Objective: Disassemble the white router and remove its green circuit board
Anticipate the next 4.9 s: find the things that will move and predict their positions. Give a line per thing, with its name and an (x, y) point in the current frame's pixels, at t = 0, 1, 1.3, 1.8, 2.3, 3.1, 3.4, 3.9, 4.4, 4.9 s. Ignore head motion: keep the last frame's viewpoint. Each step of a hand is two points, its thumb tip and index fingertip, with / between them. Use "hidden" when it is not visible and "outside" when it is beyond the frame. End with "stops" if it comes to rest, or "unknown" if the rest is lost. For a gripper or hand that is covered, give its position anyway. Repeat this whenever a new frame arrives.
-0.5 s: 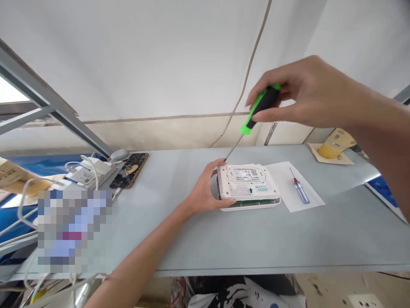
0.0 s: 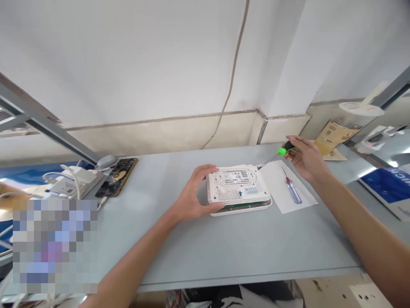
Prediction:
green and black screwdriver: (282, 151) (308, 145) (311, 148) (304, 156) (305, 154) (300, 157) (294, 158) (289, 163) (281, 157) (280, 158)
white perforated router cover: (238, 186) (242, 190) (239, 189) (241, 187) (242, 188) (239, 178) (237, 172) (243, 174) (230, 174) (229, 173)
left hand: (224, 206)/(220, 171) (270, 174)/(267, 173) (270, 177)/(268, 168) (252, 206)/(251, 171) (248, 203)/(257, 167) (240, 190)/(249, 161) (236, 181)/(246, 158) (238, 191)/(255, 160) (231, 180)/(241, 161) (233, 179)/(240, 162)
right hand: (287, 138)/(289, 142) (320, 134)/(324, 131) (325, 134)/(326, 128) (316, 134)/(317, 129) (319, 135)/(320, 132) (306, 139)/(306, 138) (300, 141)/(301, 139) (290, 145)/(290, 144) stops

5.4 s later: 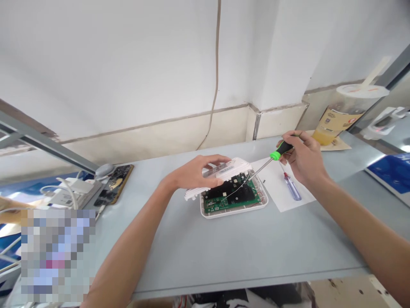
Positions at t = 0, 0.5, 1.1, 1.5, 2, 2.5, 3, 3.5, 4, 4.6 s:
green and black screwdriver: (275, 156) (274, 155) (283, 182) (266, 166) hidden hidden hidden hidden hidden (265, 190)
left hand: (223, 183)/(232, 163) (224, 185)/(232, 163) (224, 183)/(232, 163) (225, 188)/(233, 165) (226, 190)/(235, 167) (225, 192)/(234, 169) (223, 188)/(233, 170) (226, 189)/(235, 173) (223, 191)/(232, 173) (223, 192)/(232, 173)
right hand: (282, 137)/(287, 138) (282, 137)/(286, 138) (262, 157)/(255, 154) (250, 180)/(244, 170) (250, 183)/(243, 174) (250, 187)/(243, 179) (250, 181)/(241, 172) (250, 184)/(242, 175) (249, 185)/(240, 177) (251, 185)/(239, 178)

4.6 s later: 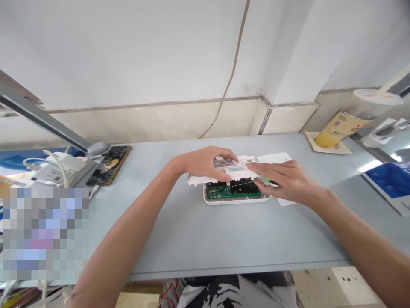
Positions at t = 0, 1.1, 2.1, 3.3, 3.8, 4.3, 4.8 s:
green and black screwdriver: (272, 183) (270, 171) (289, 192) hidden (296, 175) stops
white perforated router cover: (224, 171) (230, 158) (234, 160) (199, 166) (200, 164) (217, 157) (228, 153)
blue fiber connector with thin white cable: hidden hidden (243, 162) (211, 172) (211, 170) (229, 158) (243, 154)
left hand: (231, 181)/(239, 164) (212, 164)/(223, 155) (225, 137)/(216, 132) (216, 136)/(207, 131) (214, 135)/(208, 136) (209, 126)/(202, 126) (214, 127)/(212, 124)
right hand: (258, 177)/(249, 168) (261, 170)/(259, 165) (252, 167)/(261, 182) unknown

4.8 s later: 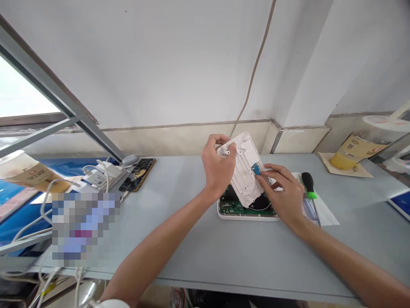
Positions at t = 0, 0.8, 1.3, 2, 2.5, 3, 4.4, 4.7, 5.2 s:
white perforated router cover: (243, 169) (248, 168) (248, 173) (244, 172) (241, 167) (240, 164) (239, 163) (238, 161) (229, 158)
blue fiber connector with thin white cable: (256, 169) (261, 172) (260, 174) (256, 174) (263, 199) (258, 189) (269, 173) (268, 180) (261, 190)
left hand: (232, 146)/(230, 143) (244, 154)/(248, 148) (243, 151)/(238, 167) (234, 149)/(234, 162) unknown
right hand: (261, 176)/(259, 177) (261, 177)/(263, 180) (260, 179)/(262, 182) (259, 181)/(258, 181) (266, 201)/(265, 201) (261, 184)/(255, 182) (274, 176)/(269, 172) (271, 180)/(266, 176) (263, 187)/(257, 186)

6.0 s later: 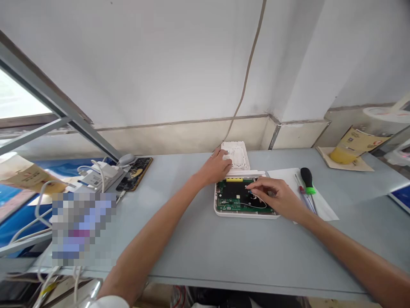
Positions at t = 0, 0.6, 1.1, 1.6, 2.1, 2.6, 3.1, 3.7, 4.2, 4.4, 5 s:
small blue and red screwdriver: (307, 199) (307, 199) (307, 199) (307, 199) (307, 199) (307, 199) (307, 199) (307, 199) (273, 196) (275, 200) (272, 208)
left hand: (230, 165)/(228, 170) (236, 166)/(238, 164) (231, 164)/(232, 161) (235, 164)/(237, 165) (229, 166)/(231, 164) (243, 169)/(247, 172) (243, 174)/(247, 174) (237, 178)/(242, 177) stops
right hand: (252, 188)/(247, 191) (254, 193)/(248, 195) (253, 189)/(249, 192) (254, 190)/(249, 193) (272, 177)/(260, 177) (277, 186)/(261, 191) (312, 159)/(307, 153) (295, 178)/(287, 166) (263, 198)/(252, 197) (267, 199)/(252, 184) (264, 213)/(265, 210)

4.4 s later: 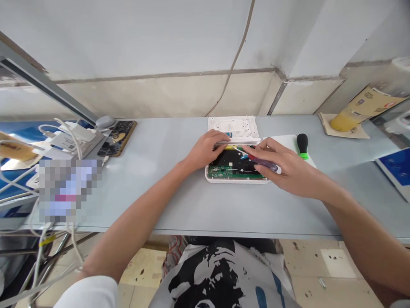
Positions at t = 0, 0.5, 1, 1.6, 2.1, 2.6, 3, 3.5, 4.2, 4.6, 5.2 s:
small blue and red screwdriver: (264, 163) (259, 171) (245, 182) (295, 148) (270, 140) (269, 146) stops
left hand: (225, 145)/(231, 144) (224, 144)/(231, 144) (224, 142)/(229, 147) (222, 144)/(230, 146) (221, 144)/(229, 146) (217, 143)/(225, 143) (216, 142)/(225, 142) (216, 141)/(224, 141) (211, 142)/(223, 142) (214, 140)/(224, 142) (216, 140)/(223, 140)
right hand: (255, 164)/(241, 149) (251, 176)/(252, 174) (236, 203)/(230, 203) (288, 130)/(282, 130) (270, 139)/(265, 134) (246, 172)/(242, 172) (233, 171)/(231, 169) (236, 175)/(228, 163) (244, 171)/(237, 173) (254, 150)/(251, 152) (253, 156)/(251, 153)

